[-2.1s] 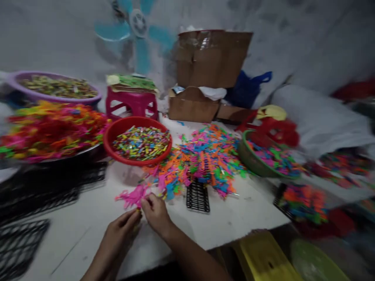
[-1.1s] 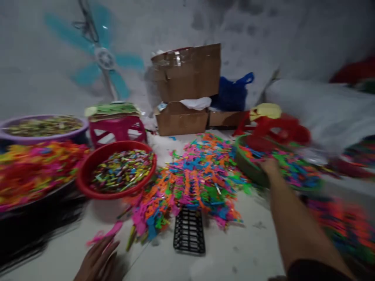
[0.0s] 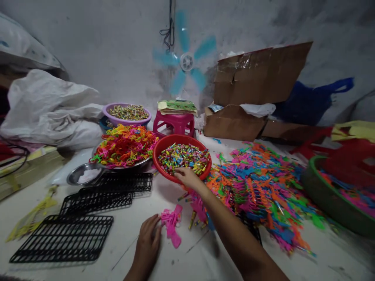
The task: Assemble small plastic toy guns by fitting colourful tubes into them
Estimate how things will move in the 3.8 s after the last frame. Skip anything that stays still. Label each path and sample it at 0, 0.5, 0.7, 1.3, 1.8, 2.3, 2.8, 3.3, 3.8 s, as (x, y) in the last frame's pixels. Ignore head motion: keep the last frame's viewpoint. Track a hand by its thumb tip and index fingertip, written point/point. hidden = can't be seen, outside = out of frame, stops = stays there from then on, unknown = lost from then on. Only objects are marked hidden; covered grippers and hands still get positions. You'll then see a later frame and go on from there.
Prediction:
pink toy gun: (174, 229) (174, 229) (174, 229) (174, 227) (180, 222) (181, 225) (198, 205) hidden hidden
pink toy gun: (166, 217) (166, 217) (166, 217) (166, 217) (166, 217) (166, 217) (166, 217) (174, 202) (178, 216)
bunch of colourful tubes: hidden hidden (175, 171) (152, 241) (154, 237) (159, 238) (156, 236) (148, 228) (161, 233)
left hand: (159, 226)/(160, 216) (158, 227)/(161, 218) (156, 226)/(160, 219) (163, 244)/(166, 241) (165, 234)/(165, 227) (169, 237)/(169, 228) (167, 231)/(165, 224) (158, 227)/(158, 222) (171, 231)/(171, 226)
right hand: (175, 174)/(172, 171) (167, 183)/(170, 173) (168, 174)/(173, 175) (165, 219)/(169, 220) (176, 220)/(180, 231) (177, 227)/(181, 241) (205, 206)/(208, 210) (172, 205)/(175, 207) (176, 213)/(179, 222)

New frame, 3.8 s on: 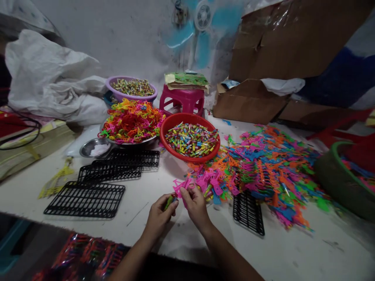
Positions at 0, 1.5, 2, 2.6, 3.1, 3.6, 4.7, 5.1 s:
blue toy gun: hidden hidden hidden (216, 198) (175, 206) (175, 203) (185, 208) (186, 209)
orange toy gun: hidden hidden hidden (198, 176) (154, 191) stops
pink toy gun: hidden hidden hidden (203, 190) (148, 186) stops
bunch of colourful tubes: (169, 202) hidden hidden hidden hidden (137, 199) (176, 205) (177, 205)
right hand: (183, 187)/(186, 195) (366, 182)/(371, 186) (370, 175)/outside (207, 185)/(207, 178) (180, 192)/(182, 194) (180, 193)/(182, 198) (182, 200)/(184, 206) (182, 201)/(183, 207)

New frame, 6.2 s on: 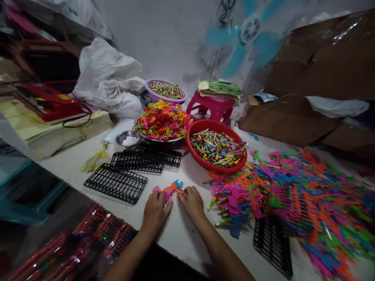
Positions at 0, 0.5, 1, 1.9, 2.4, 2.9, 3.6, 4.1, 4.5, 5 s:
orange toy gun: (171, 190) (193, 196) (187, 195) (199, 192) (199, 192) (199, 192) (208, 187) (200, 201) (198, 208) (201, 203)
pink toy gun: (161, 194) (178, 207) (184, 207) stops
bunch of yellow and red tubes: hidden hidden hidden hidden hidden hidden (172, 201) (177, 197) (173, 196) (182, 205)
left hand: (170, 200)/(167, 192) (173, 213)/(174, 199) (185, 211)/(184, 200) (186, 208)/(190, 208) (184, 203)/(191, 202) (175, 202)/(184, 199) (181, 202)/(182, 200) (185, 194)/(184, 204) (186, 195)/(182, 200) (194, 204)/(192, 197)
right hand: (180, 192)/(183, 193) (208, 201)/(207, 202) (201, 214)/(195, 204) (216, 161)/(217, 158) (159, 197)/(161, 188) (178, 218)/(179, 215) (197, 188)/(200, 189) (203, 195)/(199, 191) (210, 197)/(199, 201) (202, 194)/(201, 197)

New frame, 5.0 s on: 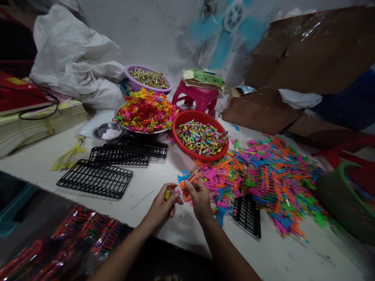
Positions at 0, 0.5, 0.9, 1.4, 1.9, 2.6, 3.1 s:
orange toy gun: (187, 190) (187, 195) (190, 197) hidden hidden hidden hidden
pink toy gun: (178, 194) (178, 194) (178, 194) (178, 194) (182, 193) (189, 190) (191, 189)
bunch of yellow and red tubes: (168, 194) (171, 197) (176, 206) (155, 192) (167, 193) (176, 191) (179, 197)
left hand: (179, 192)/(178, 186) (181, 195)/(180, 200) (188, 205)/(188, 208) (164, 193)/(162, 193) (176, 191)/(171, 199) (178, 192)/(180, 190) (183, 198)/(183, 196)
right hand: (187, 181)/(187, 184) (185, 187)/(185, 191) (186, 192)/(186, 198) (181, 186)/(185, 185) (186, 183)/(186, 181) (188, 183)/(193, 188) (189, 186)/(190, 190)

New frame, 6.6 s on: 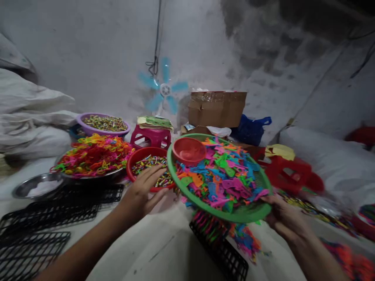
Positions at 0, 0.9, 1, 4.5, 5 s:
green plastic basket: (219, 178) (135, 262) (129, 265) hidden hidden
small red basket: (189, 151) (98, 248) (108, 255) hidden hidden
heap of colourful toy guns: (221, 176) (180, 228) (163, 224) (149, 207) (149, 207)
left hand: (162, 190)/(165, 171) (84, 279)/(105, 263) (79, 279)/(100, 260) unknown

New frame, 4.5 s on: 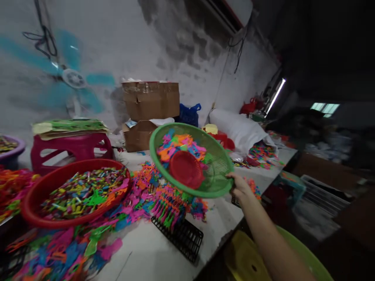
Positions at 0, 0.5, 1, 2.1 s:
heap of colourful toy guns: (82, 246) (82, 246) (66, 255) (73, 250)

